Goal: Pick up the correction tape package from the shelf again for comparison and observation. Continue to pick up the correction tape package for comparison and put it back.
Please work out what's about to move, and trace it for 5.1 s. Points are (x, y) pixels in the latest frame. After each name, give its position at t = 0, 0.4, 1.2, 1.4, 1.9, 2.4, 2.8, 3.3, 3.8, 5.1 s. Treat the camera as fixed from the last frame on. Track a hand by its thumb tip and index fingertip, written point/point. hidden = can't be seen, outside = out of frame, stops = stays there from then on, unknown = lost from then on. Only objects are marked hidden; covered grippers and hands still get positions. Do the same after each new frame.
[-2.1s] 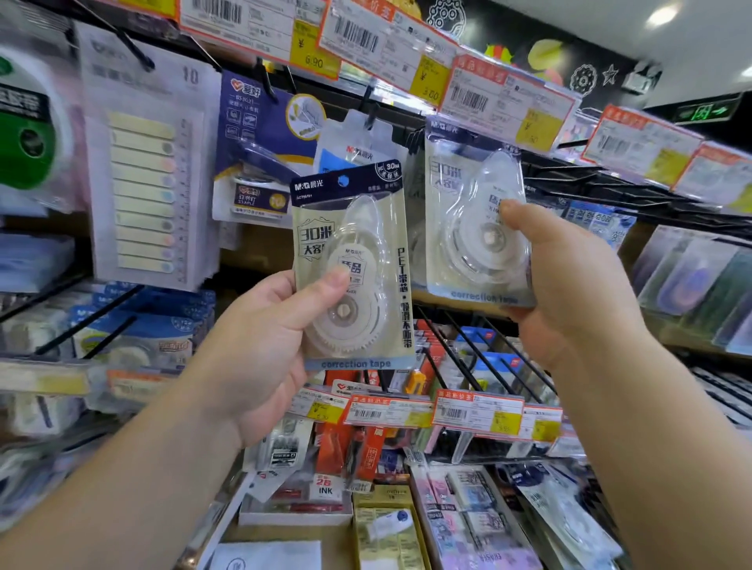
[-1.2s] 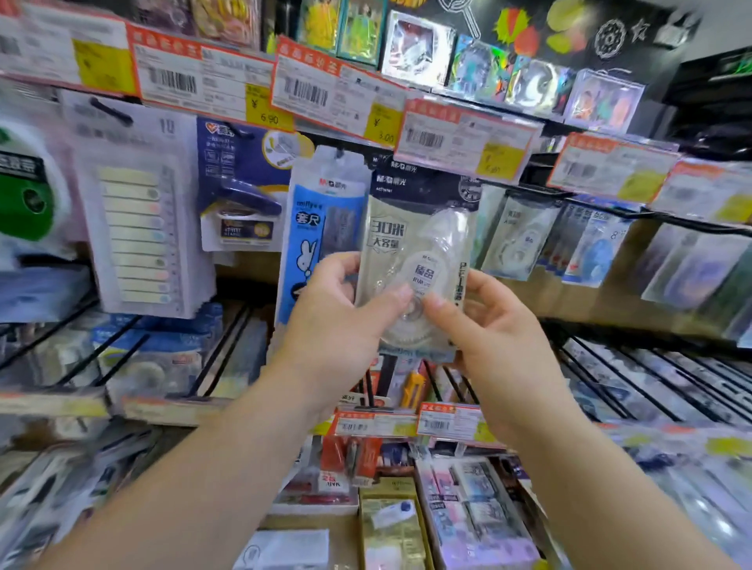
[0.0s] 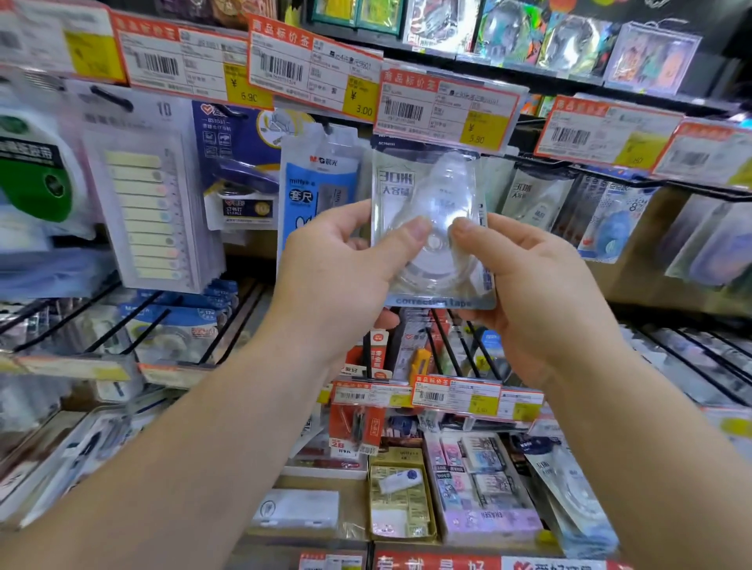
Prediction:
white correction tape package: (432, 226) (421, 220) (407, 243) (407, 243) (407, 243) (407, 243) (407, 243) (407, 243) (407, 243) hidden
white correction tape package: (572, 491) (572, 491) (572, 491) (572, 491) (569, 482) (568, 485) (528, 493) (507, 485) (536, 533) (328, 246)
white correction tape package: hidden hidden hidden hidden hidden hidden (584, 491) (570, 489) (614, 549) (447, 244)
left hand: (425, 216)/(407, 198) (402, 237)/(385, 215) (533, 509)/(516, 485) (546, 517)/(523, 500) (565, 520)/(548, 515) (568, 492)/(558, 506) (533, 503)/(525, 491) (525, 488)/(492, 472) (566, 545)/(533, 521) (315, 261)/(328, 253)
right hand: (453, 221)/(451, 228) (433, 231)/(426, 224) (605, 472)/(605, 485) (633, 505)/(635, 517) (580, 484)/(598, 487) (581, 495)/(579, 496) (599, 492)/(600, 499) (575, 492)/(584, 496) outside/(597, 531) (454, 253)/(445, 243)

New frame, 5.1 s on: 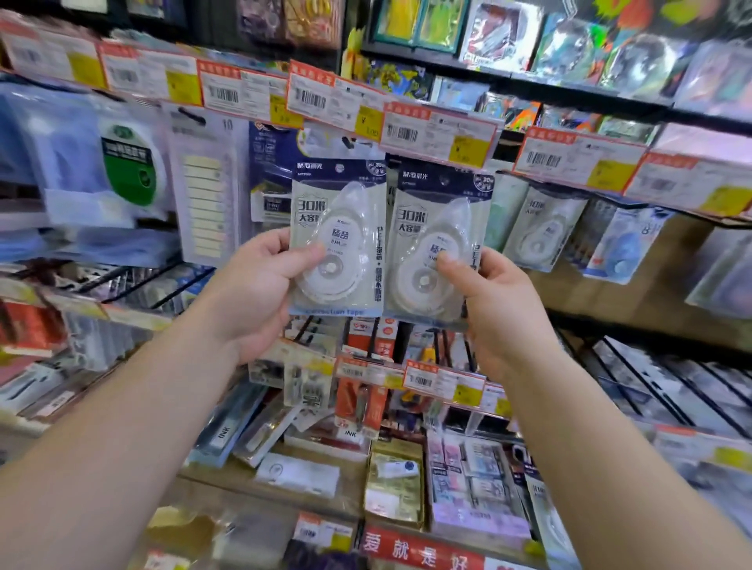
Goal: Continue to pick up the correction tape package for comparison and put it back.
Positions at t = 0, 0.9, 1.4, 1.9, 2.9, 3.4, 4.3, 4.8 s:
white correction tape package: (337, 237) (355, 193) (359, 195) (358, 223) (417, 229) (411, 238) stops
white correction tape package: (435, 243) (438, 225) (431, 224) (431, 221) hidden hidden hidden hidden
left hand: (324, 248)/(335, 242) (331, 211)/(345, 188) (334, 211)/(348, 189) (340, 239)/(349, 218) (404, 227)/(409, 222) (417, 282)/(392, 252) (548, 492)/(520, 455) (551, 519)/(519, 491)
right hand: (439, 251)/(435, 244) (438, 225)/(442, 220) (427, 220)/(422, 228) (439, 231)/(432, 242) (442, 238)/(447, 228) (466, 284)/(476, 271) (594, 517)/(595, 522) (566, 509)/(579, 509)

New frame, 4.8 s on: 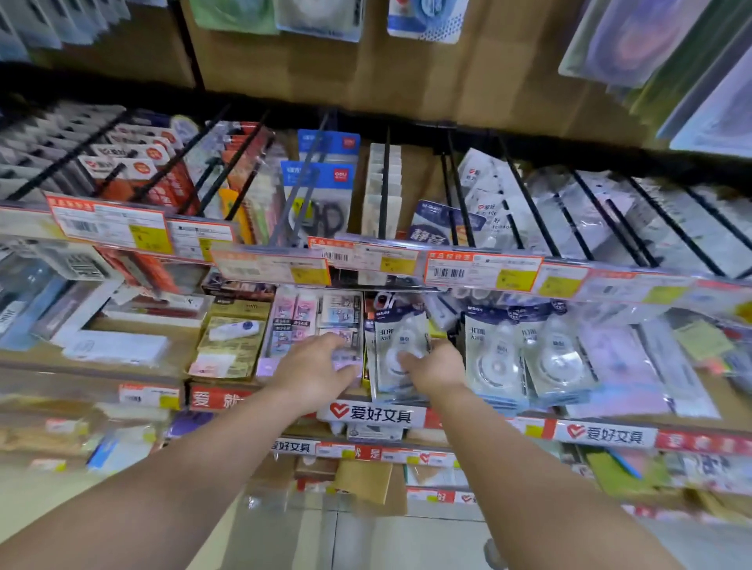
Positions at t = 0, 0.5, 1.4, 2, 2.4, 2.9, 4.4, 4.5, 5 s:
white correction tape package: (399, 350) (331, 349) (251, 376) outside outside outside outside outside outside
white correction tape package: hidden (393, 359) (313, 408) outside outside outside outside outside hidden
left hand: (360, 364)/(344, 340) (351, 337)/(315, 334) (252, 373)/(255, 357) outside outside outside outside outside outside
right hand: (399, 351)/(424, 348) (398, 340)/(409, 337) (314, 418)/(320, 390) outside outside outside outside outside outside

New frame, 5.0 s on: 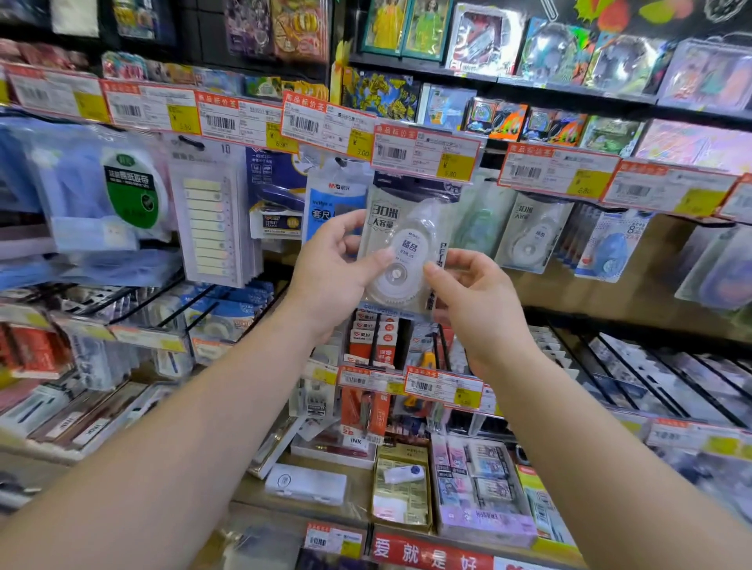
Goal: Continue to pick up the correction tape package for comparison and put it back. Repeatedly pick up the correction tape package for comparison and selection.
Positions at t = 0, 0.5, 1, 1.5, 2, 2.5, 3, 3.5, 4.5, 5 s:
white correction tape package: (671, 519) (671, 519) (671, 519) (671, 519) (671, 519) (665, 517) (632, 511) (659, 510) outside (546, 410)
white correction tape package: (730, 520) (730, 520) (730, 520) (730, 520) (730, 520) (729, 517) (722, 506) (711, 516) outside (692, 427)
left hand: (388, 253)/(372, 218) (401, 233)/(377, 207) (411, 300)/(394, 269) (600, 455)/(578, 420) (702, 549)/(658, 509) (700, 514)/(619, 512) (644, 517)/(622, 515) (665, 514)/(655, 513) outside/(601, 554) (575, 430)/(550, 418)
right hand: (428, 260)/(438, 251) (436, 239)/(443, 236) (457, 283)/(468, 267) (623, 443)/(615, 441) outside (748, 529)/(736, 512) (711, 518)/(698, 504) (720, 521)/(730, 517) outside (702, 443)/(666, 419)

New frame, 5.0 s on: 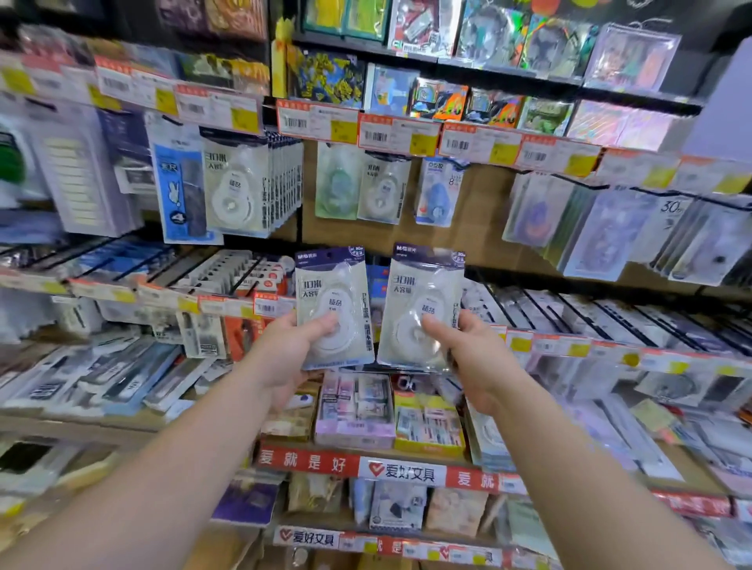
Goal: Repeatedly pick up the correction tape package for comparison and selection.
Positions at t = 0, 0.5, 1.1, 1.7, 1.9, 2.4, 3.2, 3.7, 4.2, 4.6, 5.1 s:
white correction tape package: (334, 308) (335, 220) (335, 187) (338, 193) (337, 198) (355, 217) (386, 198) stops
white correction tape package: (421, 308) (409, 228) (400, 199) (397, 200) (397, 203) (403, 191) hidden hidden hidden hidden hidden
white correction tape package: (490, 426) (490, 426) (490, 426) (490, 426) (490, 426) (490, 426) (490, 426) (490, 426) (486, 421) (476, 424) (473, 422)
white correction tape package: hidden hidden hidden hidden hidden hidden hidden (526, 401) (531, 410) (531, 416) (553, 421)
left hand: (341, 316)/(338, 314) (344, 231)/(340, 231) (343, 194)/(332, 197) (339, 200)/(337, 198) (339, 202)/(336, 201) (358, 227)/(352, 219) (380, 239)/(348, 215) (469, 409)/(453, 390) (506, 419)/(459, 409) (497, 419)/(460, 422) (485, 426)/(465, 426)
right hand: (413, 313)/(420, 310) (408, 237)/(417, 228) (398, 204)/(423, 192) (384, 200)/(403, 199) (380, 201)/(392, 204) (398, 214)/(401, 215) (412, 243)/(426, 229) (523, 403)/(525, 406) (540, 413)/(554, 411) (535, 418)/(548, 420) (550, 425)/(555, 426)

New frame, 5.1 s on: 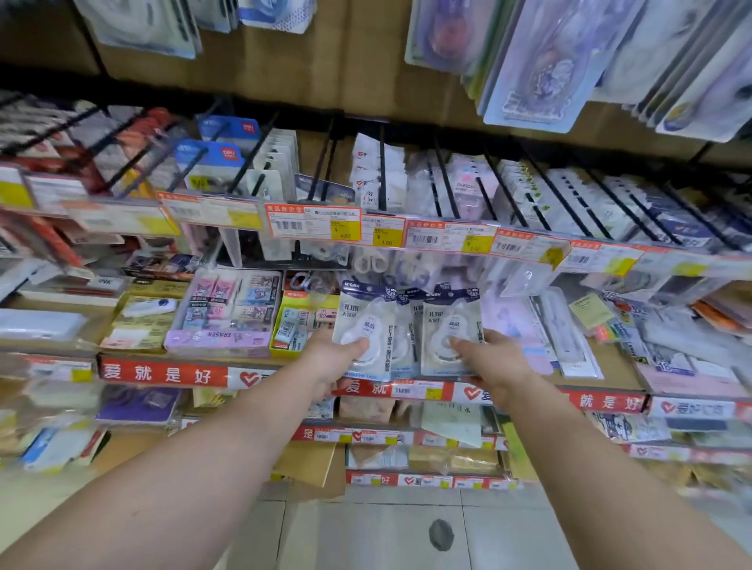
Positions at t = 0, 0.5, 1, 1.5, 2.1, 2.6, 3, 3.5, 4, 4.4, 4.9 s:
white correction tape package: (365, 330) (225, 373) outside outside outside outside outside outside outside outside hidden
white correction tape package: (451, 333) (303, 405) (34, 134) outside outside outside hidden hidden hidden hidden hidden
left hand: (367, 339)/(350, 336) (217, 391)/(217, 370) outside outside outside outside outside (31, 22)/outside (217, 287)/(211, 228) (357, 350)/(345, 319) (401, 334)/(346, 322)
right hand: (447, 339)/(458, 336) (263, 452)/(354, 388) (25, 185)/(124, 150) outside outside outside outside (73, 24)/outside (251, 285)/(288, 245) (438, 362)/(464, 337) (440, 329)/(466, 328)

